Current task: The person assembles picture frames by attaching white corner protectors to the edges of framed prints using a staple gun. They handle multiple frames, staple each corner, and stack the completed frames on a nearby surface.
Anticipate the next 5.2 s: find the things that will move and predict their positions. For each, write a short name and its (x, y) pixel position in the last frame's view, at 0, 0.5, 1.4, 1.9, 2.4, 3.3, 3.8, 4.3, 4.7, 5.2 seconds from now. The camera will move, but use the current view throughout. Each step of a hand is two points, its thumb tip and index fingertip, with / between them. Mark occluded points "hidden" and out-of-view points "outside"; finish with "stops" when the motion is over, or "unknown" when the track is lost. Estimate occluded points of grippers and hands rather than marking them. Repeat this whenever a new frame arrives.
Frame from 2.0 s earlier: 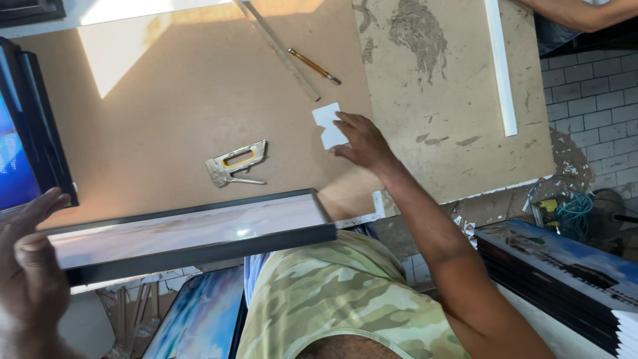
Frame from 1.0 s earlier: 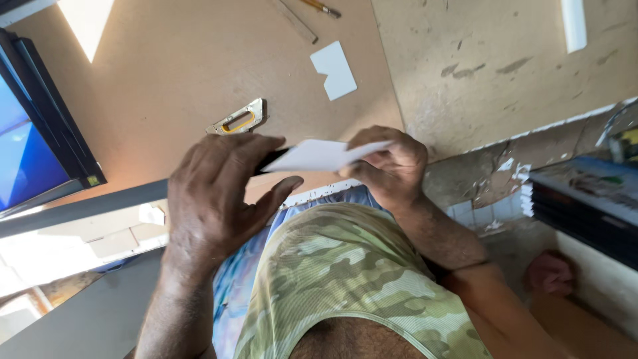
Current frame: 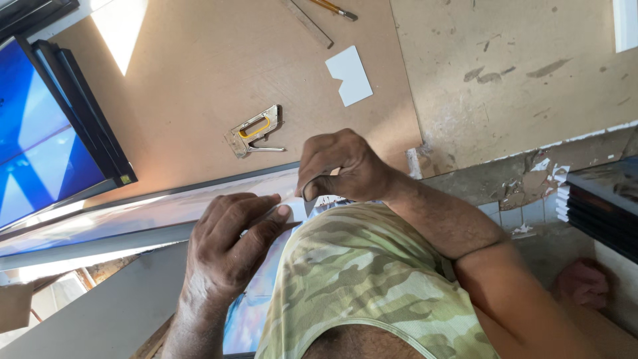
black-framed print: (140, 219) (141, 219) (163, 231) (162, 224) (187, 221) (147, 228) (129, 259) (125, 245) (104, 243) (111, 252)
metal staple gun with yellow trim: (254, 132) (254, 132) (346, 205) (303, 158) (268, 125) stops
white corner protector: (299, 209) (298, 222) (287, 234) (290, 231) (299, 241) (198, 350) (71, 345) outside outside outside
white corner protector: (349, 76) (349, 76) (349, 76) (349, 76) (346, 76) (273, 189) (180, 187) (103, 265) (89, 260) (95, 266)
left hand: (287, 221)/(284, 204) (287, 245)/(293, 212) (286, 247)/(284, 217) (287, 254)/(286, 222) (292, 246)/(288, 225) (119, 259)/(110, 254) (62, 289)/(40, 274) (102, 272)/(65, 249) (88, 263)/(38, 256) (88, 274)/(73, 265)
right hand: (305, 199)/(301, 191) (251, 169)/(253, 150) (340, 203)/(334, 186) (289, 174)/(299, 158) (355, 111)/(345, 80) (258, 231)/(283, 231) (156, 225)/(167, 214) (62, 269)/(64, 268) (72, 272)/(58, 272) (72, 286)/(56, 271)

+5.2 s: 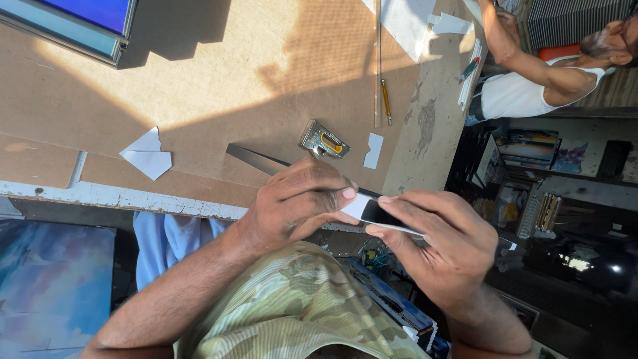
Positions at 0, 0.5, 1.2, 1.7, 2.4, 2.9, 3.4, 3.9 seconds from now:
black-framed print: (379, 204) (374, 231) (359, 251) (350, 241) (381, 250) (453, 225) (571, 230) (351, 195)
metal staple gun with yellow trim: (324, 141) (324, 141) (317, 159) (333, 281) (325, 132) (331, 133) stops
white corner protector: (512, 245) hidden hidden hidden (541, 318) (593, 279) hidden hidden
white corner protector: (367, 213) (351, 274) (320, 327) (310, 323) (339, 328) (366, 188) hidden hidden
left hand: (347, 220)/(350, 199) (324, 277)/(338, 248) (298, 328)/(312, 298) (296, 331)/(309, 299) (310, 317)/(318, 290) (279, 200)/(265, 184) (448, 152)/(429, 109) (367, 213)/(377, 200)
right hand: (377, 229)/(394, 204) (357, 189)/(361, 211) (326, 170)/(323, 164) (340, 303)/(357, 299) (328, 155)/(337, 132) (449, 231)/(461, 221) (619, 285)/outside (330, 217)/(324, 208)

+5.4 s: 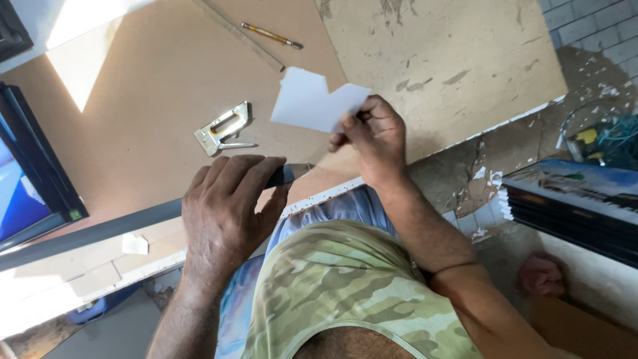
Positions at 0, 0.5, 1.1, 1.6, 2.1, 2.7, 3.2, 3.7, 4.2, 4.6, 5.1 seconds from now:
black-framed print: (130, 224) (142, 211) (126, 183) (130, 151) (113, 178) (123, 202) (124, 205) (153, 206) (153, 219) (118, 243) (147, 224)
metal staple gun with yellow trim: (223, 130) (223, 130) (223, 130) (223, 130) (223, 130) (294, 161) (318, 187) (239, 132) stops
white corner protector: (317, 103) (290, 171) (272, 172) (274, 168) (286, 181) (281, 192) (287, 201) (297, 211) (300, 205) (287, 203) (322, 166)
white corner protector: hidden (300, 96) (300, 96) (300, 96) (300, 96) (300, 96) (300, 96) (300, 96) (297, 92) (295, 99) (394, 73)
left hand: (286, 186)/(273, 163) (282, 182)/(257, 155) (258, 175)/(249, 161) (271, 173)/(261, 155) (271, 208)/(273, 168) (270, 208)/(268, 187) (275, 214)/(275, 191) (277, 215)/(275, 196) (285, 210)/(277, 193) (241, 234)/(223, 207) (13, 276)/outside
right hand: (345, 119)/(346, 115) (297, 174)/(309, 162) (299, 171)/(307, 154) (286, 158)/(280, 151) (223, 168)/(220, 143) (271, 158)/(280, 154) (319, 167)/(314, 158) (257, 155)/(243, 123) (312, 109)/(310, 104) (298, 118)/(301, 113) (390, 116)/(405, 112)

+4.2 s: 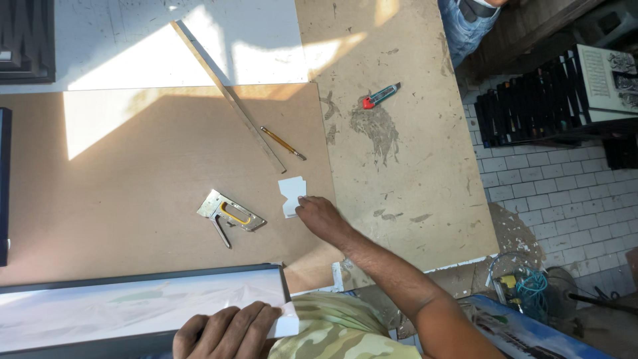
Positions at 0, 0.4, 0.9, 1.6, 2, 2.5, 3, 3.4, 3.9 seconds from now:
black-framed print: (130, 311) (78, 334) (116, 313) outside outside outside outside outside outside
white corner protector: (285, 322) (274, 321) (315, 300) outside outside outside outside outside outside
white corner protector: (292, 194) (289, 201) (402, 238) (188, 269) outside outside outside outside outside
left hand: (270, 325)/(268, 306) (218, 345)/(212, 312) outside outside outside outside outside outside outside
right hand: (304, 214)/(303, 210) (290, 221)/(294, 217) (400, 277)/(411, 277) (162, 308)/(176, 289) outside outside outside outside (193, 246)/(207, 222)

